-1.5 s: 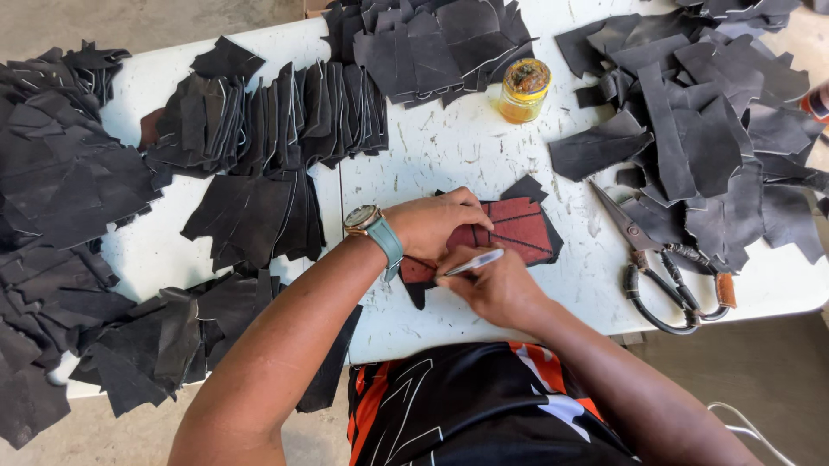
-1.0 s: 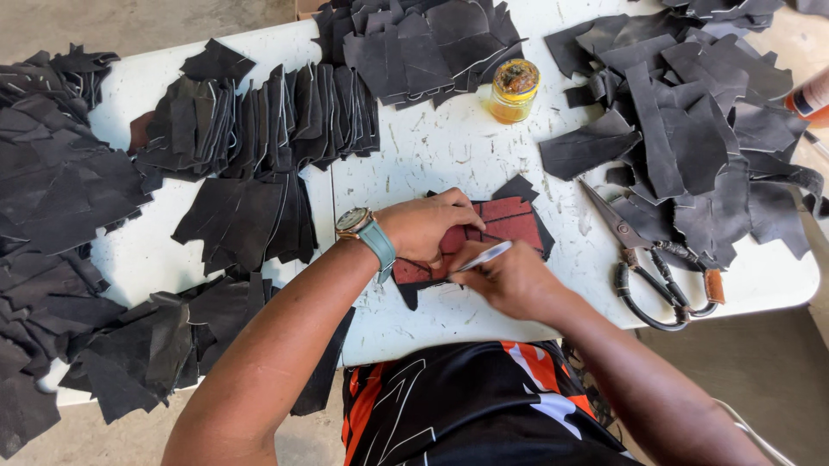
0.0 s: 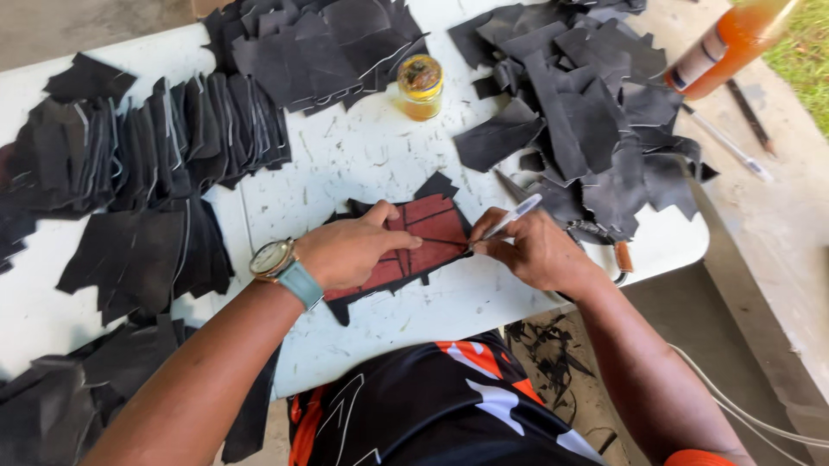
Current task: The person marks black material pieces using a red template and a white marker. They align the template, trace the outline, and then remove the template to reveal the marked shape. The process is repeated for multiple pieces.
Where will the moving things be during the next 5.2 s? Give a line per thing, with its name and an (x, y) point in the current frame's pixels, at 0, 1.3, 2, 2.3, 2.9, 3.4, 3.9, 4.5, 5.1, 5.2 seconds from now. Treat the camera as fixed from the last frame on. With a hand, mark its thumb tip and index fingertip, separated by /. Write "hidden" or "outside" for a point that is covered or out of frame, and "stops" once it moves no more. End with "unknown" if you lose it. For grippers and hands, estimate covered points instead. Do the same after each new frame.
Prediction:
red template with black lines: (404, 249) (422, 251) (398, 222) (411, 220) (368, 252) (369, 244) (378, 234) (379, 231) (414, 252) (401, 258)
white marker pen: (508, 219) (505, 172) (301, 245) (307, 247) (314, 192) (356, 171) (478, 144) (482, 165) (477, 241) (457, 255)
left hand: (361, 259)/(417, 246) (396, 260)/(413, 247) (443, 259)/(410, 229) (452, 270)/(438, 260) (458, 280)/(431, 249) (458, 285)/(431, 225) (430, 253)/(432, 215) (435, 255)/(432, 211) (396, 256)/(429, 224) (374, 259)/(421, 228)
right hand: (481, 248)/(479, 240) (435, 203)/(438, 185) (309, 276)/(315, 271) (314, 276)/(320, 267) (314, 222)/(319, 221) (351, 202)/(355, 201) (459, 176)/(459, 177) (465, 196)/(468, 189) (459, 261)/(462, 253) (436, 278)/(437, 271)

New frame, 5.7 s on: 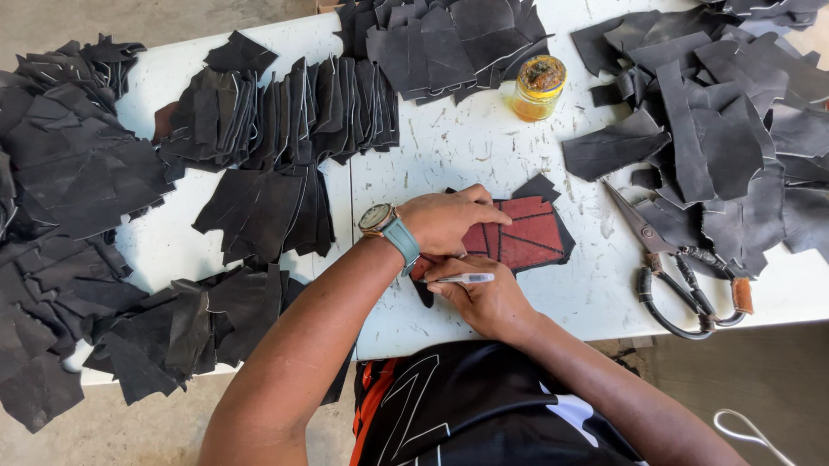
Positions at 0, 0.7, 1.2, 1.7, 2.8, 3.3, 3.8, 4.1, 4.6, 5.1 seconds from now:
red template with black lines: (492, 239) (541, 240) (469, 171) (480, 163) (480, 163) (484, 166) (539, 194) (523, 185) stops
white marker pen: (462, 278) (579, 183) (576, 206) (718, 121) outside (614, 183) (555, 192) (559, 180) (563, 201) (563, 201)
black leather patchwork panel: (525, 265) (525, 265) (535, 267) (570, 229) outside (456, 51) stops
left hand: (457, 257)/(505, 223) (474, 261)/(473, 207) (428, 176)/(414, 153) (368, 186)/(478, 168) (424, 8)/outside (483, 230)/(472, 183) (502, 242)/(500, 196) (331, 185)/(325, 170) (304, 225)/(286, 204) (191, 240)/(183, 222)
right hand: (432, 289)/(432, 279) (591, 204)/(580, 179) (587, 241)/(577, 220) (660, 174)/(650, 143) (810, 178)/outside (628, 225)/(610, 187) (574, 214)/(569, 192) (570, 211)/(567, 182) (354, 300)/(332, 256) (379, 293)/(364, 258)

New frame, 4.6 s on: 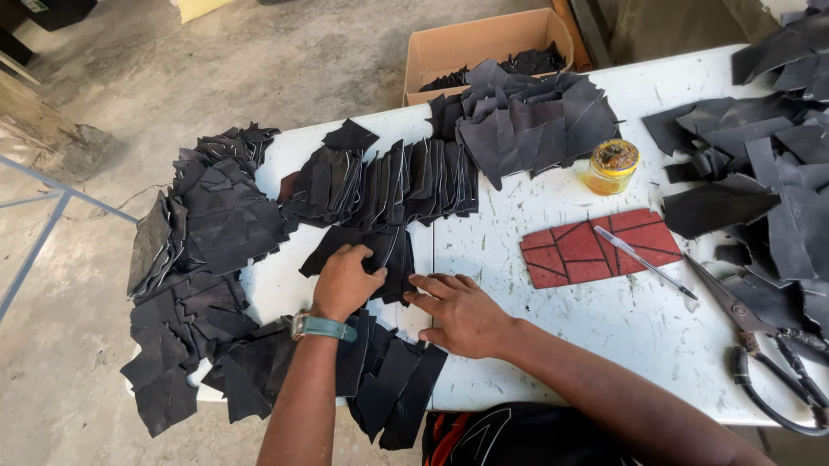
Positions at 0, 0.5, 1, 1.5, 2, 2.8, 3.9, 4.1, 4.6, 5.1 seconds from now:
strip of overlapping black leather pieces: (369, 366) (369, 366) (369, 366) (369, 366) (369, 366) (271, 380) (291, 354) (330, 346) (336, 351) (403, 329)
left hand: (384, 269)/(370, 250) (299, 272)/(293, 258) (252, 262)/(283, 280) (378, 274)/(356, 247) (343, 264)/(335, 255) (400, 371)/(380, 347) (384, 339)/(379, 329) (360, 329)/(371, 319) (319, 351)/(292, 329) (339, 333)/(325, 312)
right hand: (426, 338)/(409, 296) (448, 334)/(436, 301) (473, 336)/(450, 296) (423, 330)/(414, 286) (424, 335)/(412, 296) (437, 374)/(413, 346) (401, 337)/(411, 316) (436, 315)/(437, 288) (455, 307)/(455, 284) (506, 296)/(497, 270)

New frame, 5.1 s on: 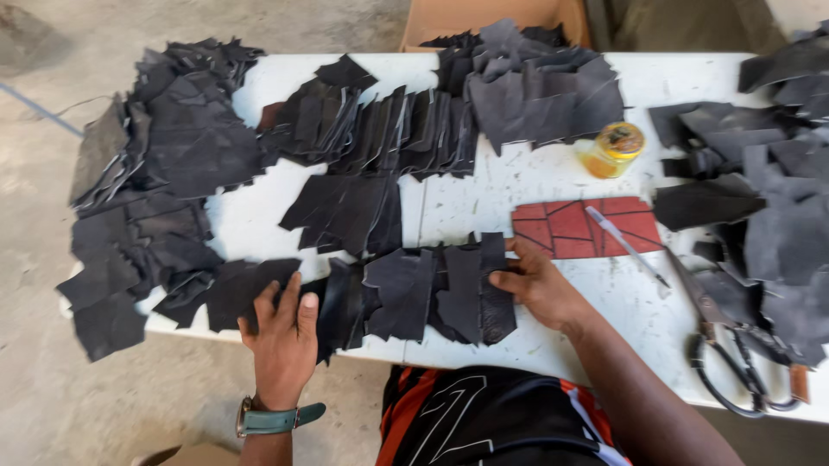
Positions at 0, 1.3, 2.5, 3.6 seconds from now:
strip of overlapping black leather pieces: (417, 293) (384, 302) (392, 284) (394, 284)
left hand: (313, 298)/(297, 275) (290, 285)/(264, 266) (448, 324)/(408, 283) (444, 312)/(417, 288)
right hand: (493, 276)/(485, 250) (471, 268)/(454, 258) (454, 292)/(443, 254) (450, 289)/(442, 259)

